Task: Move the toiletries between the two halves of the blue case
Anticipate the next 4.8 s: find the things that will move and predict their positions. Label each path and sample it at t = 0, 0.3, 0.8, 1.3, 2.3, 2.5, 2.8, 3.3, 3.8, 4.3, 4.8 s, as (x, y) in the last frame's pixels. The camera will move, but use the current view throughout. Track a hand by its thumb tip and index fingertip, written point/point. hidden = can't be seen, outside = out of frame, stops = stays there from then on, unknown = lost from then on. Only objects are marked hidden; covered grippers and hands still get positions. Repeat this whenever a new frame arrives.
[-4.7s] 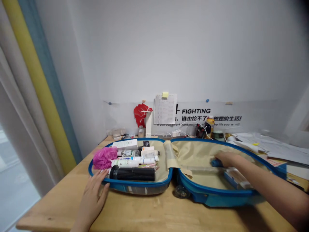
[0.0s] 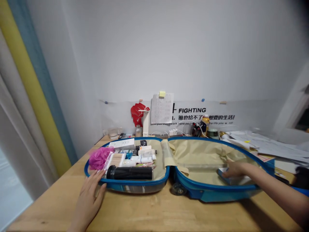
blue suitcase: (175, 168) (175, 168) (175, 168) (175, 168) (166, 167) (160, 167) (146, 168) (150, 169) stops
white and blue box: (231, 175) (212, 154) (139, 154) (137, 156) (143, 161) stops
black cylindrical bottle: (130, 173) (130, 173) (130, 173) (130, 173) (130, 173) (130, 173) (130, 173) (130, 173) (122, 181) (152, 161) (189, 162)
left hand: (104, 184)/(104, 172) (104, 184)/(104, 172) (104, 184)/(105, 172) (104, 184)/(105, 172) (94, 188)/(93, 182) unknown
right hand: (216, 166)/(221, 161) (208, 153)/(206, 143) (142, 160)/(134, 141) (144, 155)/(140, 138) (210, 190)/(209, 190) (201, 188)/(200, 189) (187, 185)/(186, 187) (204, 171)/(196, 167) (217, 174)/(207, 167) (216, 174)/(206, 168) (217, 174)/(207, 165)

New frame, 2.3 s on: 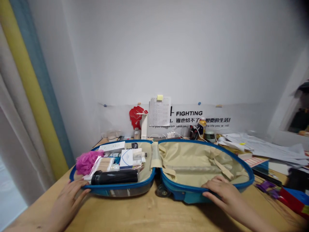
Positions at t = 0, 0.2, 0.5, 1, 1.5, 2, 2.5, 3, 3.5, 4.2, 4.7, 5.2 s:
blue suitcase: (160, 169) (153, 169) (140, 170) (142, 171) stops
white and blue box: (129, 159) (129, 159) (129, 159) (129, 159) (129, 159) (129, 159) (129, 159) (129, 159) (129, 159) (102, 171) (168, 139) (203, 165)
black cylindrical bottle: (115, 177) (115, 177) (115, 177) (115, 177) (111, 182) (135, 162) (180, 164) (178, 181) (176, 180) (173, 180) stops
right hand: (201, 192)/(201, 192) (192, 190)/(192, 191) (179, 188)/(178, 190) (196, 173)/(188, 169) (209, 176)/(200, 169) (209, 177)/(199, 170) (210, 176)/(200, 167) stops

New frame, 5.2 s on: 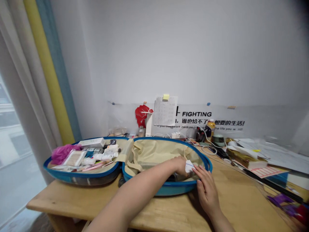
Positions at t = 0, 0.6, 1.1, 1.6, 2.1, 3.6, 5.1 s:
white and blue box: (189, 167) (189, 172) (184, 173) stops
long white box: (92, 143) (92, 143) (92, 143) (93, 141) (96, 137) (159, 166) (156, 168)
left hand: (189, 178)/(185, 163) (182, 184)/(187, 171) (180, 164)/(180, 153) (102, 143)/(101, 138) (102, 139)/(104, 134) (164, 175)/(167, 161) (85, 161)/(79, 150)

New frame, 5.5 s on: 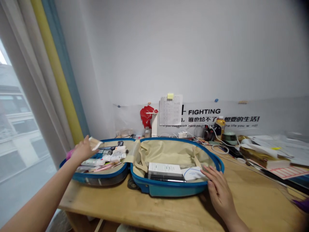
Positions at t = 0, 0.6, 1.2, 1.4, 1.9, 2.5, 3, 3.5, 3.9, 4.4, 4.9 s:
pack of cotton swabs: (123, 161) (195, 166) (192, 172) stops
white and green tube: (94, 162) (94, 162) (94, 162) (94, 162) (95, 161) (99, 157) (154, 148) (155, 159) stops
silver tube: (105, 152) (105, 152) (105, 152) (105, 152) (105, 152) (105, 152) (105, 152) (105, 152) (105, 152) (105, 152) (111, 142)

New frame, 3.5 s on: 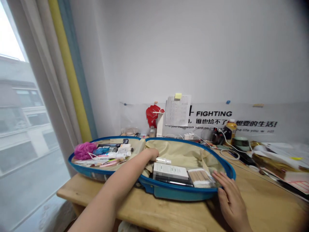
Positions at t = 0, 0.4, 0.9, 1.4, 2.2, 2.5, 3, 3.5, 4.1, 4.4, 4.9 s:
small blue bottle: (101, 151) (101, 151) (101, 151) (101, 151) (101, 151) (101, 151) (101, 151) (124, 143) (143, 136) (186, 152) (190, 163)
silver tube: (111, 150) (111, 149) (111, 149) (117, 140) (163, 154) (162, 155) stops
left hand: (160, 161)/(159, 158) (138, 140)/(138, 136) (113, 150)/(113, 147) (119, 139)/(121, 133) (164, 158)/(164, 153) (164, 159)/(164, 154) (159, 145)/(161, 142) unknown

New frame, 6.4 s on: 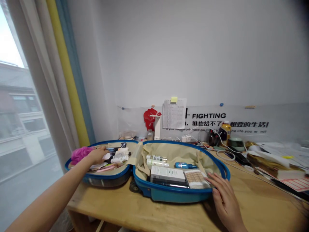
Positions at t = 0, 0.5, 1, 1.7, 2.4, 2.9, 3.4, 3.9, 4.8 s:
white toothpaste tube: (105, 156) (113, 131) (176, 150) (183, 160) stops
small pale pink tube: (123, 150) (123, 150) (123, 150) (123, 150) (123, 150) (124, 150) (126, 143) (154, 160) hidden
left hand: (103, 160)/(108, 156) (112, 133)/(109, 128) (172, 148)/(171, 145) (175, 158)/(173, 155) (133, 143)/(137, 141) (121, 156)/(121, 153) (127, 147)/(129, 142) (159, 164)/(158, 161) (123, 150)/(123, 146)

